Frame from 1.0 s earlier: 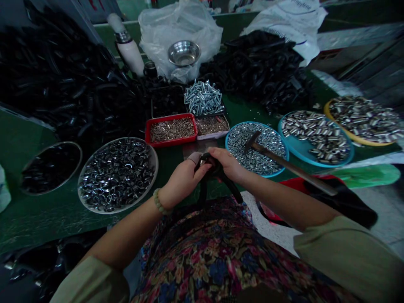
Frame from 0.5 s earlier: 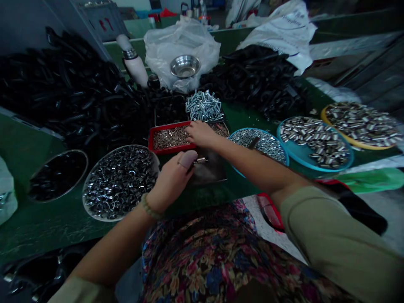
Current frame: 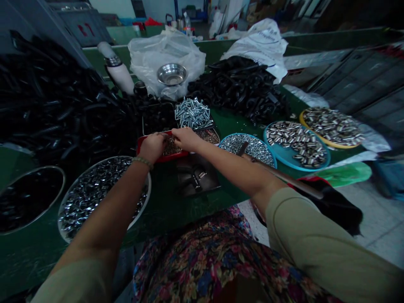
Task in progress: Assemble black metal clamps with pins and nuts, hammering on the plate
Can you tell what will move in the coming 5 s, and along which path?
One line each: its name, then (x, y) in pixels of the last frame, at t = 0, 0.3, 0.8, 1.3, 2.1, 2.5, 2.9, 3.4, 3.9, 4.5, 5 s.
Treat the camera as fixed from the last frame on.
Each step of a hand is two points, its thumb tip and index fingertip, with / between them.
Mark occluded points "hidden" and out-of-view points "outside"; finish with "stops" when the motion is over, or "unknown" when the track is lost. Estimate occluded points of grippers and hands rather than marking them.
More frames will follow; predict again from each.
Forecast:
left hand: (165, 141)/(166, 138) (166, 141)/(168, 138) (166, 139)/(169, 134) (165, 137)/(167, 132) (187, 173)/(188, 157) (189, 173)/(194, 157) (193, 174)/(196, 171) (192, 179)/(194, 174) stops
right hand: (175, 139)/(174, 138) (194, 149)/(194, 147) (189, 158)/(188, 158) (188, 159)/(188, 159) (211, 170)/(205, 169) (215, 184)/(214, 184) (229, 218)/(223, 217) unknown

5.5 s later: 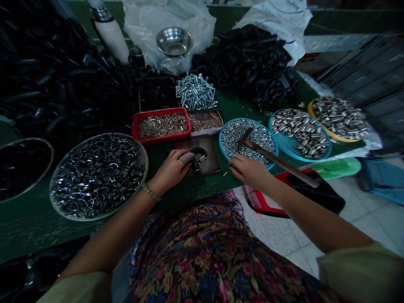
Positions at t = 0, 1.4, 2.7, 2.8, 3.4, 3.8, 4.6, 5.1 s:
left hand: (190, 164)/(195, 156) (191, 166)/(194, 157) (191, 154)/(191, 156) (188, 159)/(189, 154) (193, 172)/(194, 161) (192, 171)/(193, 160) (201, 114)/(202, 114) (190, 123)/(193, 121)
right hand: (229, 169)/(228, 167) (236, 147)/(238, 136) (216, 118)/(218, 118) (213, 114)/(214, 115) (203, 146)/(202, 148) (224, 123)/(220, 128) (209, 120)/(206, 117) (205, 120)/(204, 120)

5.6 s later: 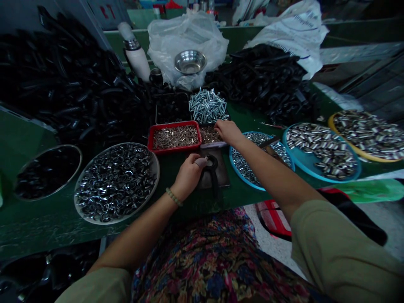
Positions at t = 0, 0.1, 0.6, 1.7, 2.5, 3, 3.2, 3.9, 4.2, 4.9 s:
wooden-handled hammer: (290, 171) (290, 171) (290, 171) (290, 171) (290, 171) (290, 171) (290, 171) (290, 171) (290, 171) (253, 173)
left hand: (205, 164)/(206, 163) (205, 165)/(206, 165) (205, 174)/(206, 169) (204, 178)/(207, 171) (202, 185)/(207, 175) (204, 182)/(208, 171) stops
right hand: (215, 129)/(215, 128) (216, 129)/(215, 128) (212, 153)/(211, 154) (211, 157)/(207, 158) (208, 162)/(207, 164) (211, 149)/(213, 148) (214, 153)/(214, 151) (211, 155)/(209, 156) (211, 158)/(209, 159) (248, 165)/(243, 152)

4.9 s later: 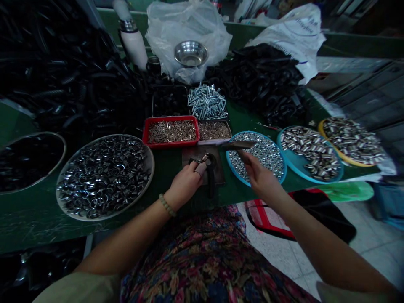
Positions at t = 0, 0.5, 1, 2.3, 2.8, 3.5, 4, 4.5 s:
wooden-handled hammer: (251, 173) (234, 171) (238, 180) hidden (250, 189) (271, 189) (287, 189) (287, 189)
left hand: (201, 178)/(205, 168) (200, 179)/(205, 166) (197, 156)/(195, 143) (208, 168)/(206, 167) (200, 182)/(203, 166) (54, 153)/(55, 149) (49, 141)/(41, 141) (187, 162)/(190, 151)
right hand: (246, 165)/(241, 151) (229, 165)/(222, 152) (227, 175)/(221, 157) unknown

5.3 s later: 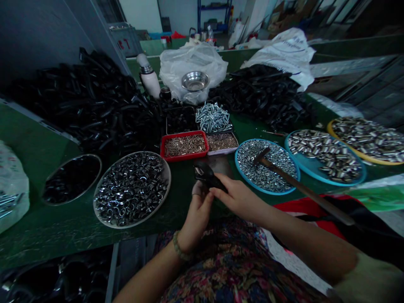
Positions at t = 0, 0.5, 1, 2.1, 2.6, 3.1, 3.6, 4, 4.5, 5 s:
black two-handled metal clamp: (207, 178) (71, 213) (78, 221) stops
silver threaded bolt: hidden hidden (211, 118) (217, 167) (208, 174) (209, 178) (214, 185) (229, 188) (260, 185) (268, 183)
small black knob: hidden hidden hidden (212, 162) (208, 181) (211, 184) (224, 187) (238, 195) (268, 192) (275, 191)
small curved metal jaw: hidden hidden hidden hidden hidden hidden (207, 179) (220, 180) (254, 176) (264, 175)
left hand: (211, 191)/(206, 178) (71, 235)/(81, 212) (72, 212)/(75, 201) (215, 166)/(211, 156) (212, 184)/(211, 176) (159, 160)/(157, 160) (206, 176)/(206, 176) (217, 176)/(214, 174) (259, 180)/(256, 167) (264, 174)/(266, 169)
right hand: (211, 193)/(204, 181) (204, 124)/(199, 125) (208, 117)/(207, 116) (213, 167)/(210, 163) (214, 177)/(214, 170) (211, 186)/(211, 181) (228, 186)/(219, 181) (241, 195)/(236, 190) (269, 193)/(263, 185) (276, 193)/(270, 186)

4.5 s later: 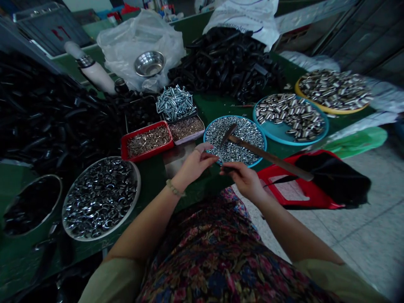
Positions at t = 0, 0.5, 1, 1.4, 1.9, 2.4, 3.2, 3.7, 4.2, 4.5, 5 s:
silver threaded bolt: (220, 166) (229, 161) (206, 163) (192, 165) (194, 158) (186, 168) (192, 171) (188, 179) (187, 184) (179, 180) hidden
small black knob: (227, 171) (235, 168) (216, 166) (198, 168) (201, 161) (192, 172) hidden hidden (191, 186) (182, 181) hidden
small curved metal jaw: (214, 158) (224, 155) (201, 162) (188, 163) (190, 154) (183, 164) (190, 168) hidden hidden hidden hidden
black clamp handle piece: hidden hidden hidden hidden (46, 159) (76, 165) (164, 169) (175, 177) (176, 183) (172, 178) (183, 171)
left hand: (219, 161)/(216, 148) (224, 153)/(226, 148) (196, 163)/(199, 166) (173, 170)/(186, 156) (72, 152)/(55, 152) (53, 165)/(53, 159) (171, 170)/(164, 157) (185, 179)/(184, 164) (187, 189)/(182, 169) (181, 186)/(172, 160) (184, 174)/(187, 162)
right hand: (229, 172)/(222, 165) (236, 170)/(230, 164) (215, 166)/(211, 160) (198, 168)/(197, 161) (202, 162)/(202, 156) (194, 172)/(188, 168) (207, 180)/(191, 177) (199, 191)/(188, 188) (191, 187)/(191, 176) (178, 183)/(187, 177) (152, 138)/(154, 138)

